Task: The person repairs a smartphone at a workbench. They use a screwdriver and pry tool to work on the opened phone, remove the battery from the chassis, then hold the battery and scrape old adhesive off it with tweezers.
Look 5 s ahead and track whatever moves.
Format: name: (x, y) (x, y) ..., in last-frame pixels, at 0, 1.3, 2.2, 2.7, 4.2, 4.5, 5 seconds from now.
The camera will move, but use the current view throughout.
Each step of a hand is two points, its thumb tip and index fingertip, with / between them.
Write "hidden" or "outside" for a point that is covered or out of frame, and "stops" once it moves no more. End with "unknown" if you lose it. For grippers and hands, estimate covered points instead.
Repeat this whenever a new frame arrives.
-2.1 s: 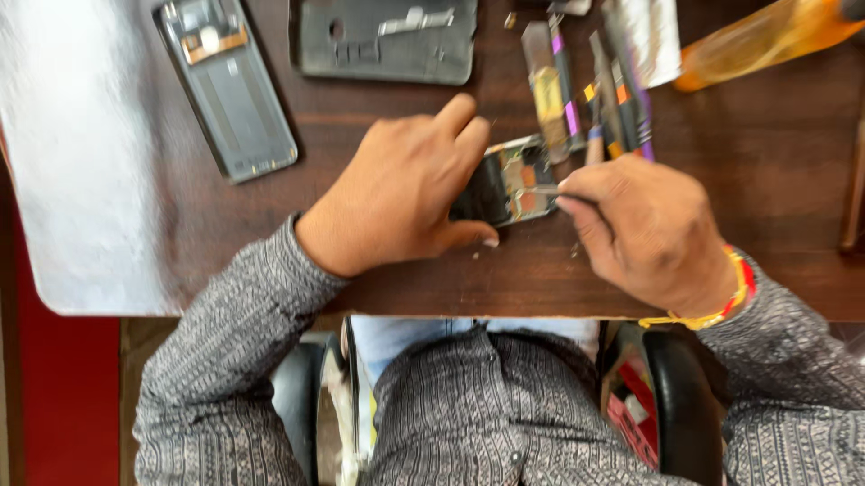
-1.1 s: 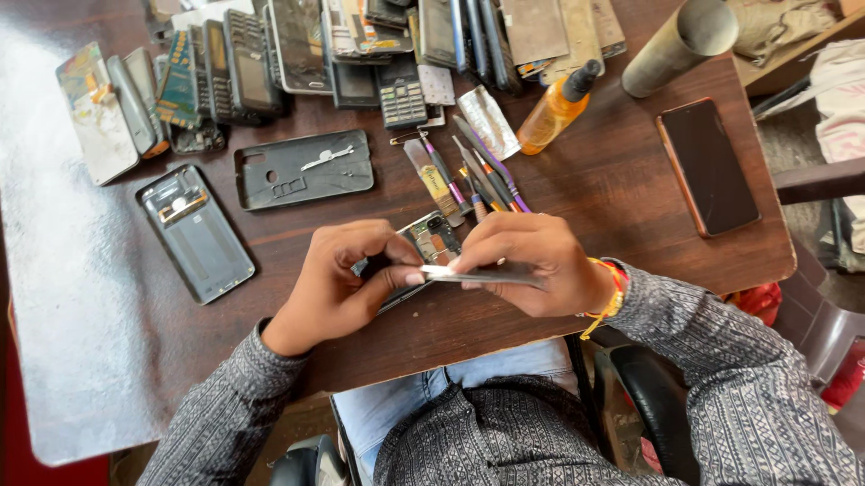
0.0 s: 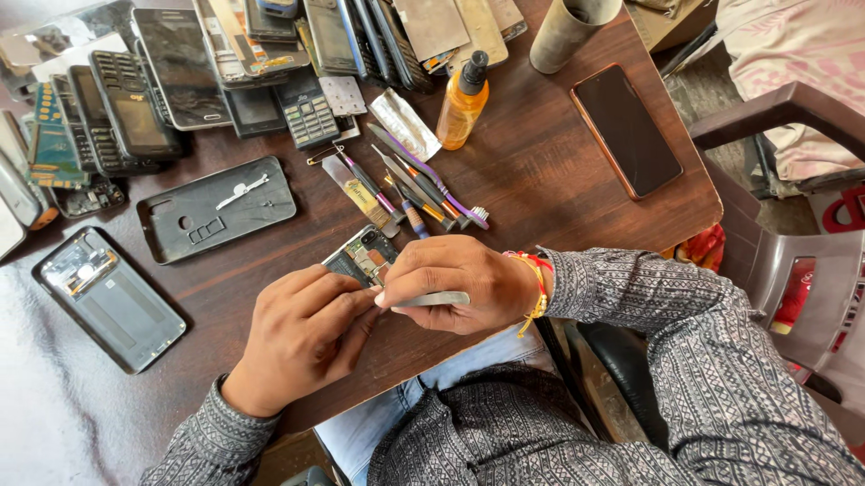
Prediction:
metal tweezers: (426, 300) (434, 286) (419, 281) (412, 273) (406, 268) (403, 265) (392, 250)
black phone battery: (338, 267) (332, 291) (332, 280) (330, 284) stops
left hand: (371, 319)/(372, 297) (373, 311)/(325, 268) (366, 317)/(314, 252) (370, 318)/(321, 246) (347, 328)/(311, 255) (346, 324)/(309, 257) (341, 320)/(301, 261)
right hand: (399, 312)/(386, 300) (400, 288)/(376, 286) (396, 281)/(368, 271) (384, 279)/(370, 269) (376, 273)/(365, 267) (372, 276)/(360, 270) (366, 264)/(352, 262)

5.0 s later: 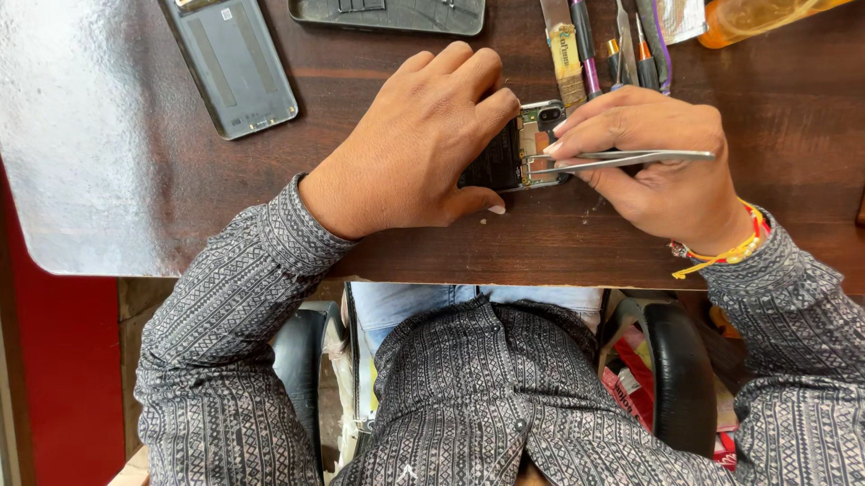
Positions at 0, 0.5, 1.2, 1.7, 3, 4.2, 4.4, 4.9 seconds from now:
opened smartphone chassis: (497, 151) (490, 147) (489, 145) (488, 142) (474, 126) (483, 122) (481, 122) (476, 116)
metal tweezers: (624, 159) (612, 127) (610, 105) (611, 99) (564, 82) (602, 89) (601, 87) (577, 82)
black phone battery: (495, 159) (488, 156) (487, 154) (486, 150) (472, 132) (479, 130) (477, 129) (473, 124)
left hand: (495, 208)/(499, 116) (488, 202)/(496, 108) (487, 198)/(492, 109) (490, 196)/(494, 102) (482, 177)/(474, 72) (482, 178)/(475, 72) (485, 180)/(478, 56) (484, 171)/(473, 53)
right hand: (570, 159)/(563, 149) (563, 143)/(550, 132) (556, 138)/(546, 126) (551, 127)/(545, 118) (528, 111)/(523, 105) (555, 102)/(545, 104) (551, 103)/(542, 104) (532, 98)/(532, 102)

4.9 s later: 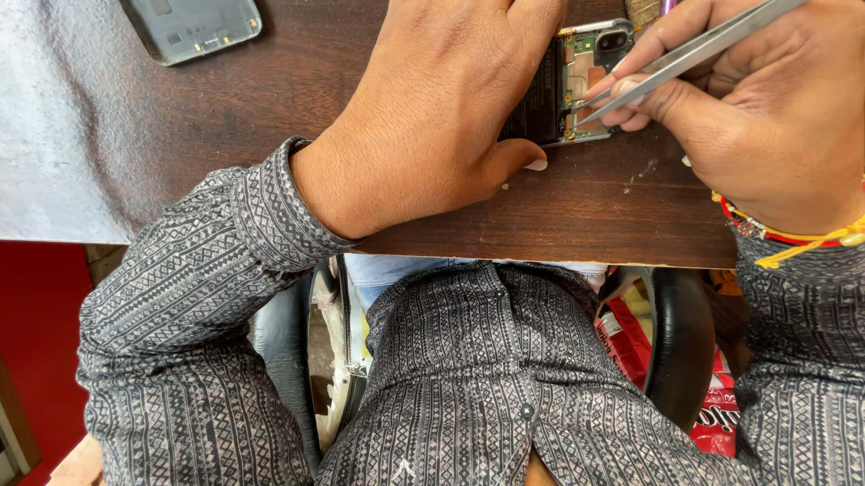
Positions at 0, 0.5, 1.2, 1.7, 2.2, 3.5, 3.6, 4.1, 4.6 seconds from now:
opened smartphone chassis: (541, 89) (537, 89) (533, 89) (534, 88) (535, 88) (578, 124) (588, 130) (611, 146) (577, 147)
metal tweezers: (696, 51) (726, 37) (725, 14) (694, 5) (679, 5) (799, 50) (823, 32) (815, 53) (801, 65)
black phone battery: (535, 100) (534, 100) (532, 101) (533, 101) (534, 101) (571, 137) (579, 143) (593, 156) (562, 153)
right hand: (620, 66)/(621, 74) (665, 44)/(662, 47) (664, 23)/(658, 26) (661, 23)/(658, 20) (658, 20)/(656, 18) (821, 87)/(809, 53) (847, 75)/(842, 47) outside outside

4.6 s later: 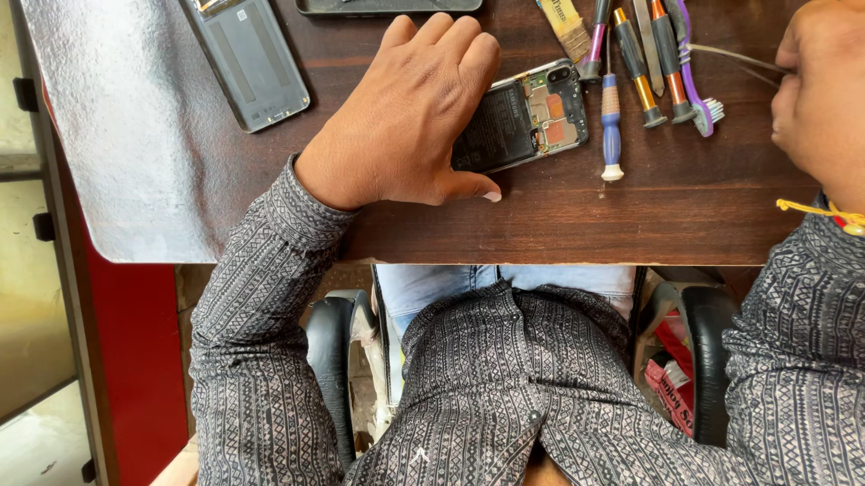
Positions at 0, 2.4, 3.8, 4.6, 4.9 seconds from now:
opened smartphone chassis: (503, 124) (476, 111) (472, 119) (478, 113) (491, 105)
metal tweezers: (746, 62) (702, 44) (702, 44) (702, 44) (721, 28)
black phone battery: (492, 130) (460, 121) (465, 133) (472, 131) (483, 123)
left hand: (491, 196)/(481, 61) (417, 198)/(436, 65) (427, 174)/(437, 88) (436, 185)/(438, 85) (489, 169)/(425, 80)
right hand: (811, 80)/(796, 75) (521, 133)/(528, 118) (525, 88)/(530, 93) (552, 90)/(549, 88) (729, 41)/(716, 33)

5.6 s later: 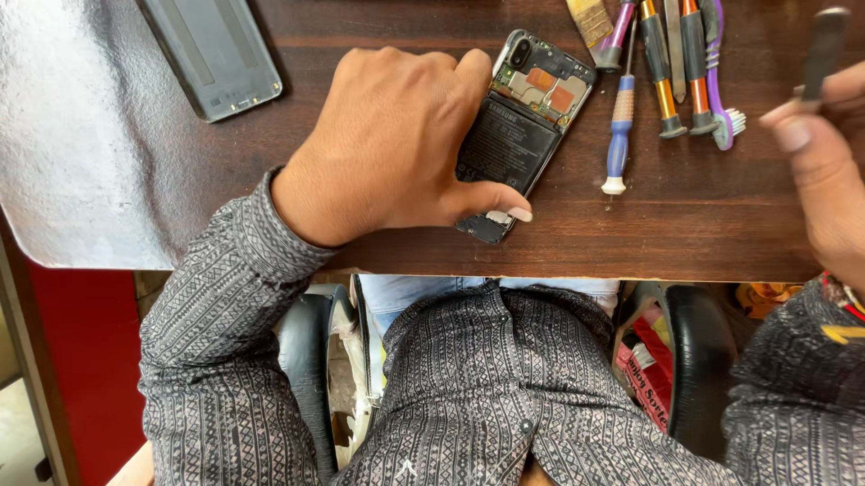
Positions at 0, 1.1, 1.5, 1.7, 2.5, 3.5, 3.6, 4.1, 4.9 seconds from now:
opened smartphone chassis: (516, 135) (511, 129) (510, 129) (510, 129) (509, 136) (505, 143) (507, 144) (512, 154) (512, 154)
metal tweezers: (819, 57) (591, 38) (578, 42) (559, 52) (541, 69) (571, 90) (584, 82) (643, 66) (821, 107)
black phone battery: (506, 151) (486, 146) (487, 148) (488, 149) (486, 156) (507, 174) (509, 175) (534, 194) (559, 182)
left hand: (514, 210)/(445, 101) (433, 228)/(456, 98) (433, 228)/(452, 102) (436, 228)/(451, 102) (433, 230)/(454, 103) (501, 179)/(491, 105) (503, 177)/(492, 114) (515, 194)/(501, 147) (522, 186)/(513, 121)
right hand: (783, 125)/(799, 104) (577, 55)/(590, 33) (577, 54)/(572, 51) (583, 43)/(574, 45) (581, 28)/(561, 51) (623, 48)/(582, 74) (645, 47)/(600, 67) (695, 47)/(661, 58) (671, 129)/(720, 79)

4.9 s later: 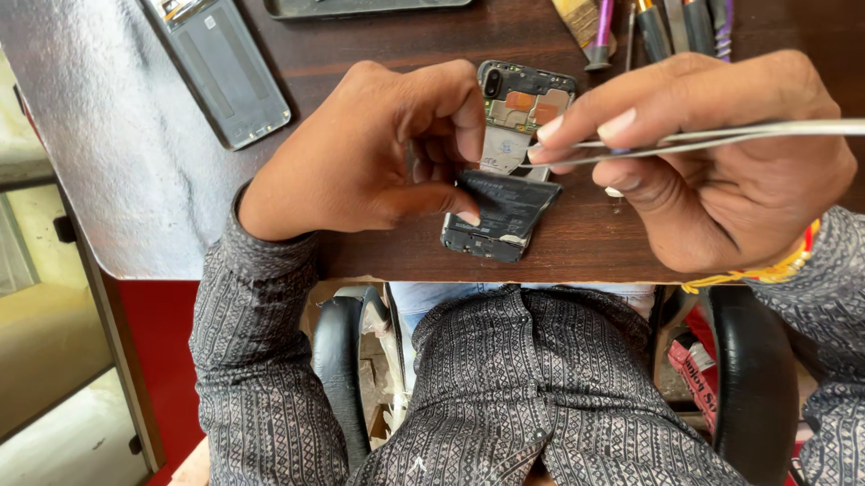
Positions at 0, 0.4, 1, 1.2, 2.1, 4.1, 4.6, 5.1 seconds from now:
opened smartphone chassis: (510, 159) (510, 159) (510, 159) (510, 159) (510, 159) (510, 159) (494, 169) (413, 173)
metal tweezers: (703, 140) (600, 171) (579, 114) (621, 50) (638, 69) (604, 55) (489, 267) (519, 247)
black phone battery: (503, 207) (470, 206) (447, 210) (462, 216) (408, 112) hidden hidden hidden
left hand: (470, 211)/(451, 152) (452, 209)/(421, 156) (438, 208)/(411, 145) (450, 210)/(442, 177) (388, 117)/(371, 122) unknown
right hand: (601, 152)/(628, 107) (535, 176)/(544, 145) (540, 128)/(543, 98) (594, 102)/(610, 67) (683, 108)/(698, 86) (615, 94)/(606, 93) (526, 276)/(518, 257) (516, 212)/(480, 218)

